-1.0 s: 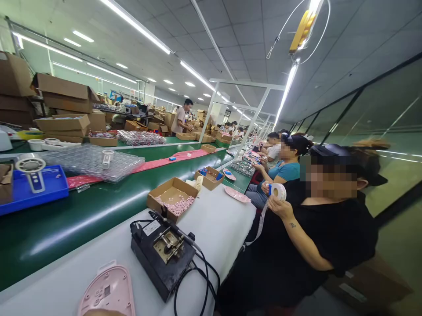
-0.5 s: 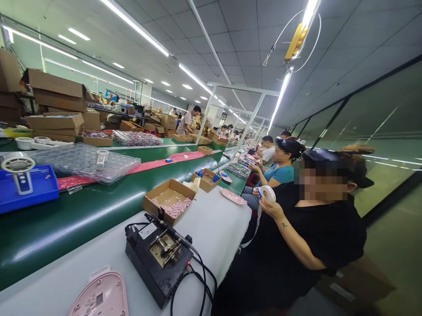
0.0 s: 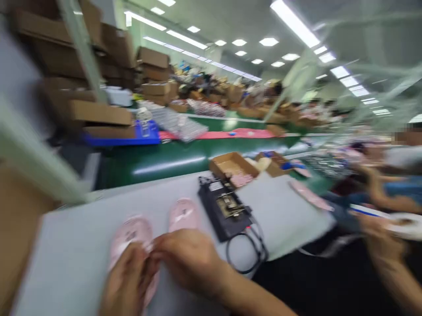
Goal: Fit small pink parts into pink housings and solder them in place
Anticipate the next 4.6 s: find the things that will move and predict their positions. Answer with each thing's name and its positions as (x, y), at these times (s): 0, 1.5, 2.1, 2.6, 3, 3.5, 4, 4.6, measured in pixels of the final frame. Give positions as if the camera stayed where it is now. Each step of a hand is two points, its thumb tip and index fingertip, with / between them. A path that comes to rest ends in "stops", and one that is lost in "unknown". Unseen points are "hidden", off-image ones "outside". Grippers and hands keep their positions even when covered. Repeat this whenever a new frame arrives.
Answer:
pink oval housing: (132, 250) (132, 250) (132, 250) (132, 250) (132, 250) (132, 250) (116, 295) (132, 285)
small pink plastic part: (149, 248) (145, 275) (138, 278) (132, 271) (104, 250) (99, 262) (113, 252) hidden
left hand: (160, 242)/(163, 235) (145, 287)/(141, 272) (135, 292)/(132, 282) (109, 278)/(112, 283) (107, 253)/(109, 249) (110, 260)/(120, 255) (117, 257)/(118, 257) (123, 254)/(116, 259)
right hand: (156, 261)/(155, 251) (150, 281)/(150, 281) (155, 285)/(148, 276) (155, 269)/(146, 260) (117, 243)/(121, 251) (117, 259)/(115, 264) (127, 241)/(135, 250) (135, 238)/(129, 224)

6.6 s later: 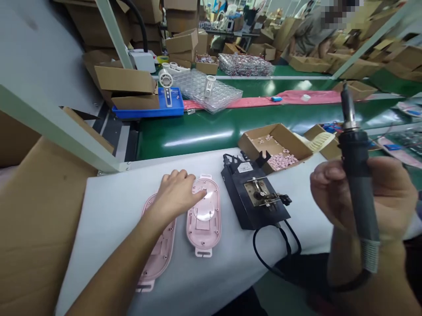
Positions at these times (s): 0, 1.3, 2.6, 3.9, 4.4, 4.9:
pink oval housing: (157, 246) (157, 246) (157, 246) (157, 246) (157, 246) (166, 241)
pink oval housing: (204, 215) (206, 234) (208, 238) (208, 239) (205, 228) (205, 228)
black soldering iron: (357, 176) (240, 229) (243, 231) hidden hidden (209, 220)
small pink plastic part: hidden (161, 194) (161, 194) (161, 194) (157, 200) (153, 206)
left hand: (203, 189)/(195, 184) (193, 206)/(186, 214) (194, 210)/(189, 215) (194, 210)/(188, 215) (195, 201)/(191, 184) (158, 210)/(151, 202)
right hand: (332, 181)/(353, 158) (237, 226)/(237, 232) (239, 225)/(241, 235) unknown

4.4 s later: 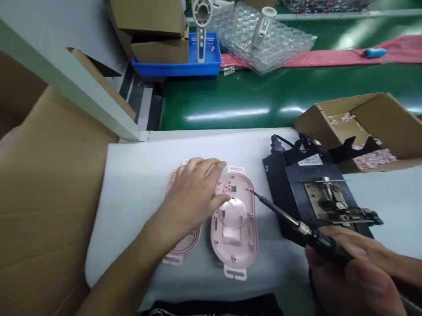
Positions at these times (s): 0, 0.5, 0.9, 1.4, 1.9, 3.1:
pink oval housing: (181, 215) (178, 220) (181, 227) (182, 230) (180, 230) (180, 233)
black soldering iron: hidden (253, 232) (231, 224) (227, 224) (231, 228) (226, 227)
small pink plastic part: (178, 182) (173, 188) (178, 196) (178, 198) stops
left hand: (225, 190)/(221, 167) (178, 192)/(170, 181) (181, 199)/(184, 183) (181, 202)/(187, 187) (178, 204)/(183, 191) (178, 205)/(185, 190)

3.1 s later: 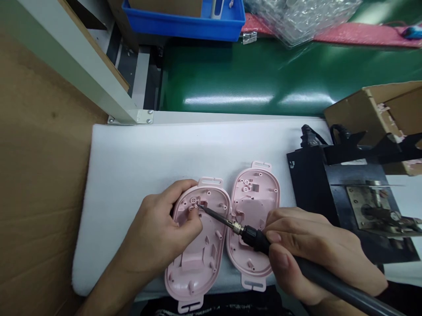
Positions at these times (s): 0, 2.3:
pink oval housing: (197, 243) (193, 218)
black soldering iron: (272, 247) (358, 172)
left hand: (192, 207)/(201, 188) (191, 189)/(181, 170)
right hand: (266, 240)/(270, 248) outside

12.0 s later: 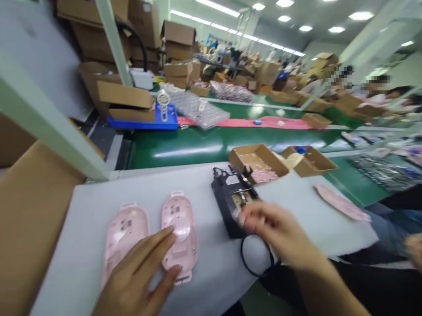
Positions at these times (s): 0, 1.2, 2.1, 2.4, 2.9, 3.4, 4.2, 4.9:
pink oval housing: hidden (173, 248) (184, 246) (183, 249) (182, 245) stops
pink oval housing: (125, 246) (125, 246) (125, 246) (125, 246) (125, 246) (116, 262) (97, 272) (101, 275)
small pink plastic part: (239, 216) (177, 206) (190, 222) (190, 225) hidden hidden hidden hidden
small pink plastic part: hidden hidden hidden hidden (215, 211) (135, 227) (104, 245) (110, 244)
right hand: (242, 205)/(237, 211) (190, 230)/(185, 225) (192, 226)/(197, 208) (190, 227)/(200, 219) (213, 215)/(211, 200) (136, 232)/(132, 226) (108, 246)/(108, 246) (116, 242)/(123, 250)

